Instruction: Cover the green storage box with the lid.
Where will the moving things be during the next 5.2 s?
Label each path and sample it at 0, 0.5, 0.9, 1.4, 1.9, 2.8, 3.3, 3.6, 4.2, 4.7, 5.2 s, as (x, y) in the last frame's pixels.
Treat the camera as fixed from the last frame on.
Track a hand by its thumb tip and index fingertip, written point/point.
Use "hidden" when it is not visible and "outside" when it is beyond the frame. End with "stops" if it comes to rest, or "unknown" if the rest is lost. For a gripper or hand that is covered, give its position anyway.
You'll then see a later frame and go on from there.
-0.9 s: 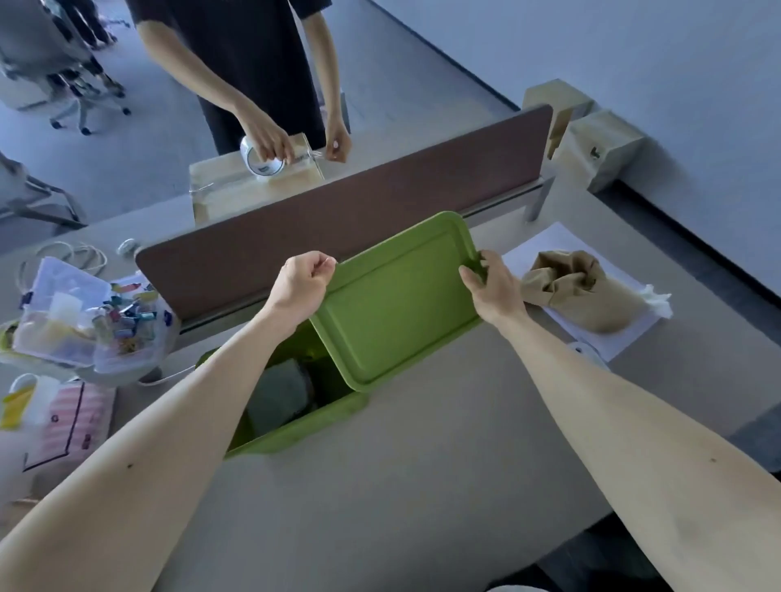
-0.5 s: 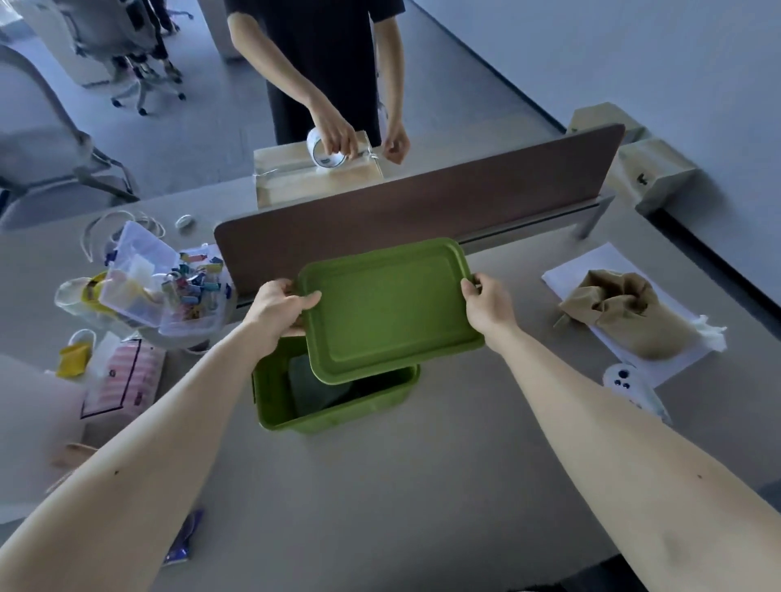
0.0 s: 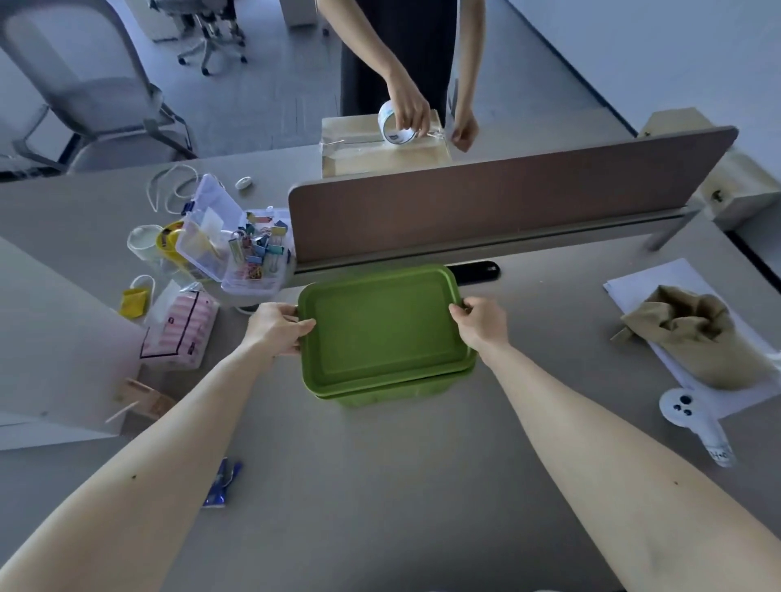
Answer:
green plastic lid: (384, 330) (388, 335) (391, 338) (474, 359) (484, 360) (486, 357) (484, 356) (487, 357) (482, 356) (482, 317) (482, 294)
green storage box: (389, 369) (389, 369) (396, 372) (475, 388) (488, 389) hidden hidden hidden (485, 385) (490, 343) (495, 317)
left hand: (314, 324)/(305, 314) (316, 327)/(311, 324) (323, 334)/(310, 326) (400, 342)/(391, 331) (469, 346)/(437, 306) (474, 410)/(453, 319) (464, 415)/(460, 316) (472, 387)/(453, 303) (416, 352)/(407, 353) (415, 312)/(403, 286) (417, 292)/(407, 266)
right hand: (455, 305)/(461, 323) (452, 308)/(463, 301) (458, 317)/(468, 313) (544, 350)/(566, 367) (527, 345)/(546, 314) (507, 405)/(520, 323) (505, 415)/(504, 319) (501, 378)/(527, 300) (544, 347)/(550, 374) (556, 303)/(560, 286) (550, 273)/(550, 254)

